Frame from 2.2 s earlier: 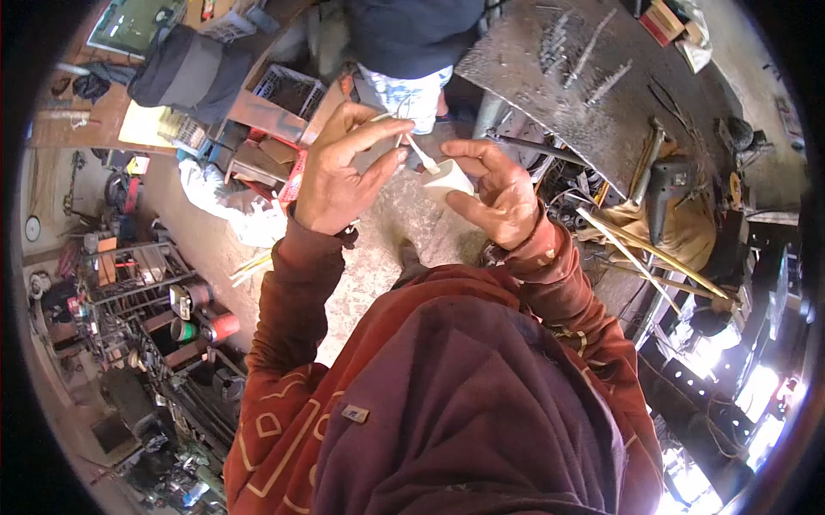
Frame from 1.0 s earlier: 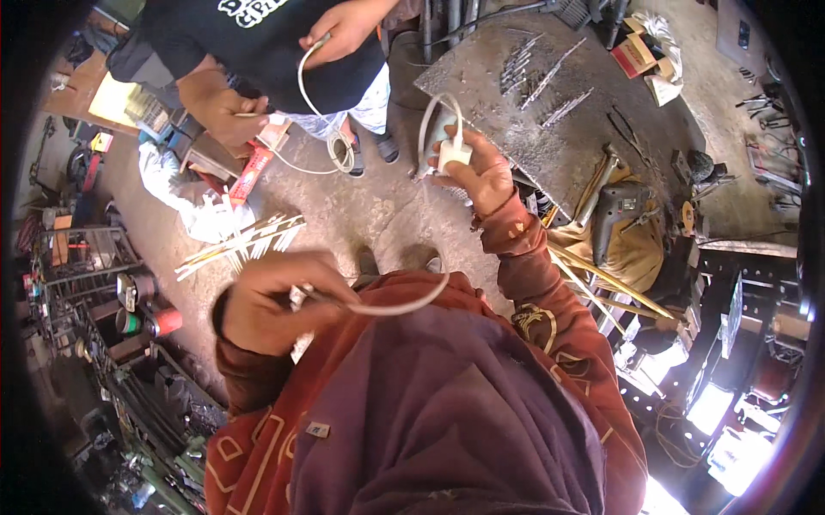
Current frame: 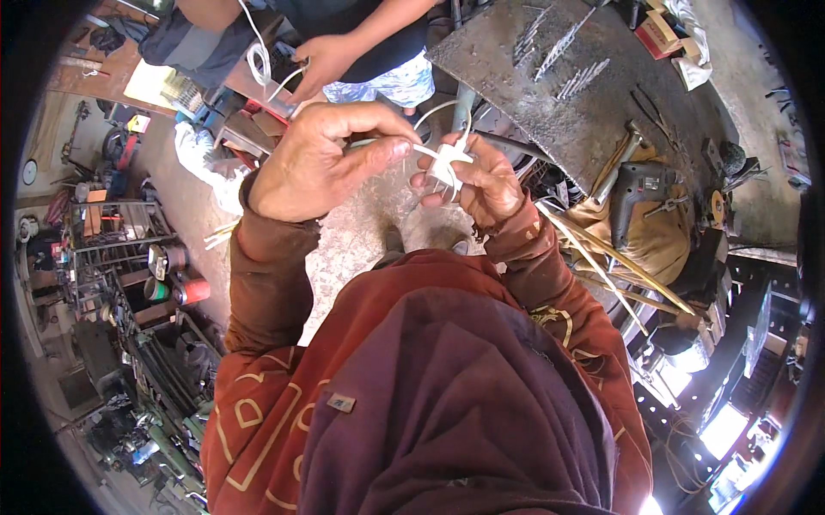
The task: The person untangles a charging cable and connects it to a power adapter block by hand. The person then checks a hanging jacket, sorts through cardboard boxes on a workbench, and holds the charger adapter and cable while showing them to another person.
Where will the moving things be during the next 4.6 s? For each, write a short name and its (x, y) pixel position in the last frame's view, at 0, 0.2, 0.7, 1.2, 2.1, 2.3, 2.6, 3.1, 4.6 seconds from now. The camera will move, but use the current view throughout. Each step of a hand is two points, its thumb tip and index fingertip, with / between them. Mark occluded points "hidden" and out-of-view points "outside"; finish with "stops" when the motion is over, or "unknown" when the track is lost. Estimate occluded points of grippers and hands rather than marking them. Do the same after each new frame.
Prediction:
white power adapter block: (449, 165) (467, 158) (687, 174) hidden hidden hidden hidden hidden (670, 7)
long white charging cable: (429, 149) (437, 134) (563, 118) (645, 76) (558, 3) outside outside outside outside
left hand: (405, 147)/(411, 144) (411, 125)/(418, 122) (454, 89)/(456, 76) (411, 18)/(412, 17) outside outside outside unknown
right hand: (455, 165)/(448, 143) (473, 156)/(465, 136) (687, 224)/(676, 157) unknown

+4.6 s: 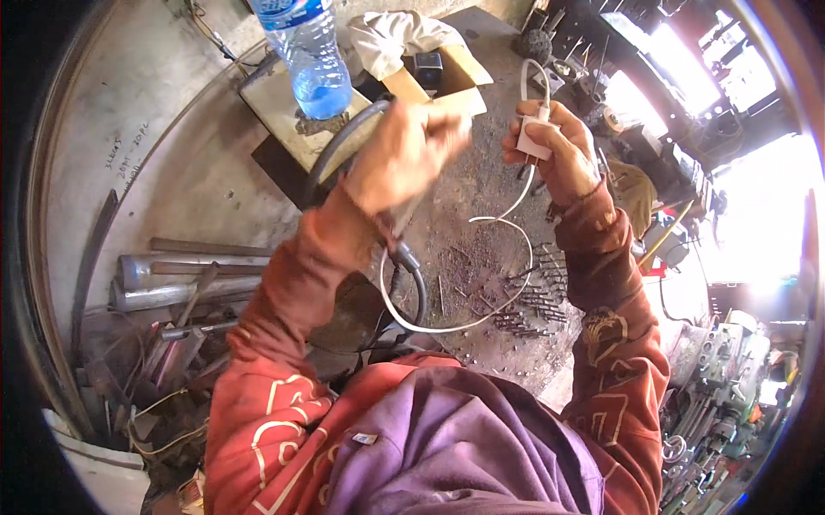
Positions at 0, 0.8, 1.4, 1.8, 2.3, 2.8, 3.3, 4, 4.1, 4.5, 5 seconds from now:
white power adapter block: (536, 138) (638, 184) (629, 187) (626, 187) (617, 186) (554, 140) hidden hidden hidden hidden hidden
long white charging cable: (490, 315) (523, 278) (526, 275) (528, 272) (526, 273) (524, 275) (540, 259) (552, 239) stops
small black and grey electronic device: (428, 70) (428, 70) (428, 70) (428, 70) (428, 70) (422, 73) (465, 73) (460, 90) stops
left hand: (470, 131)/(466, 128) (408, 57)/(407, 54) (412, 61)/(414, 57) (414, 60)/(415, 58) (412, 61)/(417, 65) (401, 83)/(401, 63) (448, 78)/(458, 55) (464, 69)/(466, 65) (459, 73)/(461, 67) (462, 75)/(465, 69) (467, 75)/(467, 70)
right hand: (536, 122)/(520, 109) (644, 174)/(639, 159) (635, 178)/(629, 165) (631, 178)/(626, 166) (621, 177)/(617, 164) (549, 134)/(537, 126) (441, 104)/(455, 62) (442, 110)/(452, 77) (442, 112)/(451, 77) stops

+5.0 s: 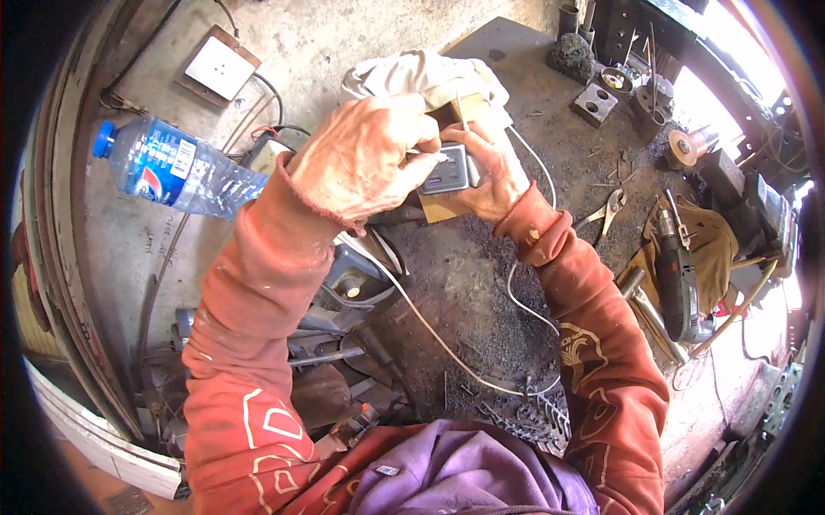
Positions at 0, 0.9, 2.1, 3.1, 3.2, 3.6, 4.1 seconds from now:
white power adapter block: hidden hidden hidden (393, 167) (325, 239) (235, 199) hidden
long white charging cable: (528, 395) (530, 391) (527, 395) (515, 423) (511, 418) (513, 408) (570, 450)
small black and grey electronic device: (445, 170) (445, 170) (438, 160) (407, 202) (407, 202) hidden hidden
left hand: (425, 155)/(422, 147) (427, 155)/(423, 147) (425, 147)/(442, 131) (394, 204)/(394, 175) (336, 267)/(334, 233) (242, 206)/(233, 187) (231, 244)/(201, 226)
right hand: (437, 195)/(440, 141) (435, 192)/(442, 140) (433, 183)/(435, 133) (459, 154)/(425, 128) (481, 128)/(457, 111) (441, 174)/(445, 118) (640, 503)/(658, 477)

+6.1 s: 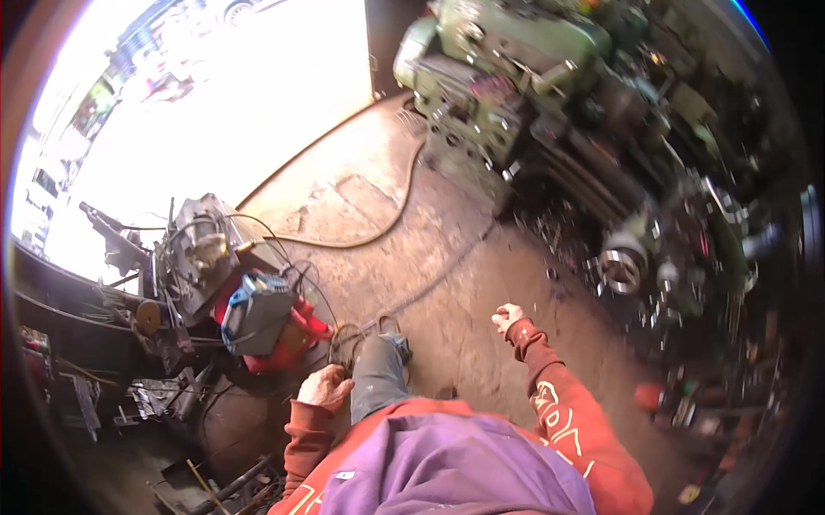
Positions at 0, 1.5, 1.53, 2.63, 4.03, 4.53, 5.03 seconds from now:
left hand: (352, 384)/(343, 374) outside outside outside outside outside outside
right hand: (493, 318)/(496, 311) (380, 69)/(384, 73) (379, 66)/(383, 71) outside outside outside outside

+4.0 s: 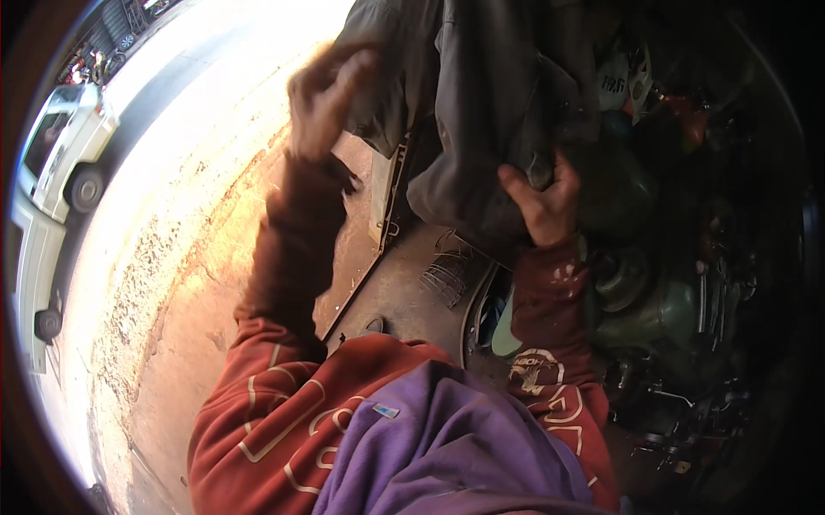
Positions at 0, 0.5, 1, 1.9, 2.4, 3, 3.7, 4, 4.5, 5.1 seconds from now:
dark grey jacket: (483, 122) (487, 110) (505, 119) (522, 122) (556, 113) (475, 118) (518, 77) (483, 96) (466, 102) (452, 90)
dark blue smartphone: hidden (430, 71) hidden hidden (483, 109) (559, 103) (461, 103) (423, 103) (368, 106) (348, 102)
left hand: (389, 97)/(376, 61) (482, 186)/(501, 168) (432, 69)/(434, 63) (517, 96)/(523, 100) (516, 100)/(526, 96) (507, 56)/(520, 61) (490, 103)/(490, 104) (468, 98)/(471, 99) (437, 97)/(447, 95) (410, 97)/(427, 91)
right hand: (504, 170)/(526, 132) (515, 162)/(519, 152) (561, 153)/(551, 151) (506, 174)/(574, 134) (456, 144)/(525, 101) (509, 110)/(591, 70) (451, 147)/(515, 104) (462, 184)/(493, 167) (448, 183)/(474, 166) (445, 172)/(474, 155)

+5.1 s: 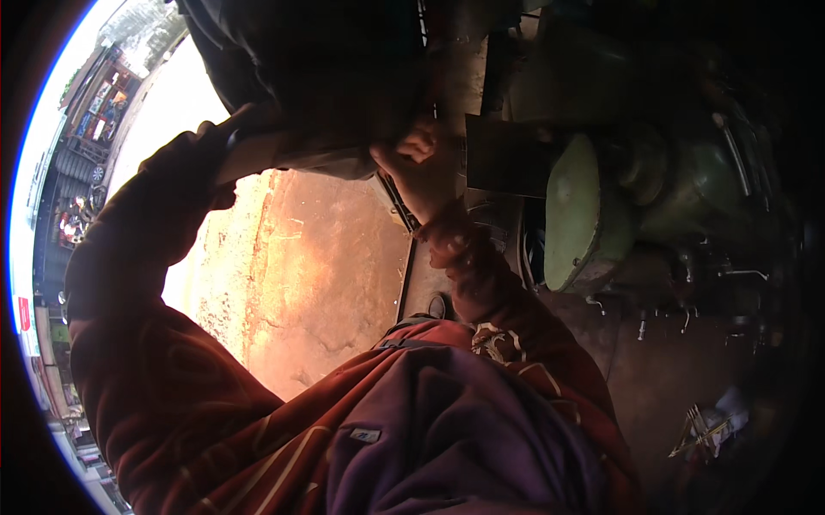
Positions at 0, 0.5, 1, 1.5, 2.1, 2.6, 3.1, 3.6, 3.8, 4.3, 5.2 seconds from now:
dark grey jacket: (329, 84) (239, 72) (229, 70) (218, 56) (247, 146) (247, 146) (247, 146) (247, 146) (247, 146) (247, 146) hidden
dark blue smartphone: (255, 152) (233, 172) (265, 123) (279, 105) (273, 111) (242, 138) (220, 130) (215, 138) (232, 135) hidden hidden
white two-prong USB charger: hidden hidden hidden hidden (187, 131) (214, 92) (194, 82) (186, 103) (191, 108) (204, 120) (631, 440)
white USB cable: hidden hidden hidden hidden (225, 151) (247, 152) (239, 131) (235, 136) (251, 134) hidden hidden
left hand: (291, 119)/(306, 102) (301, 146)/(319, 123) (283, 142)/(300, 115) (261, 141)/(275, 121) (186, 142)/(179, 116) (201, 105)/(204, 78) (189, 104)/(188, 76) (173, 83)/(186, 69) (159, 93)/(170, 78) (206, 131)/(212, 117) (630, 450)/(632, 445)
right hand: (369, 158)/(398, 123) (257, 173)/(216, 115) (266, 145)/(243, 68) (271, 131)/(266, 47) (286, 134)/(259, 63) (248, 112)/(259, 105) (217, 99)/(239, 95) (193, 85)/(211, 100) (203, 100)/(226, 105) (243, 125)/(248, 114) (617, 448)/(621, 447)

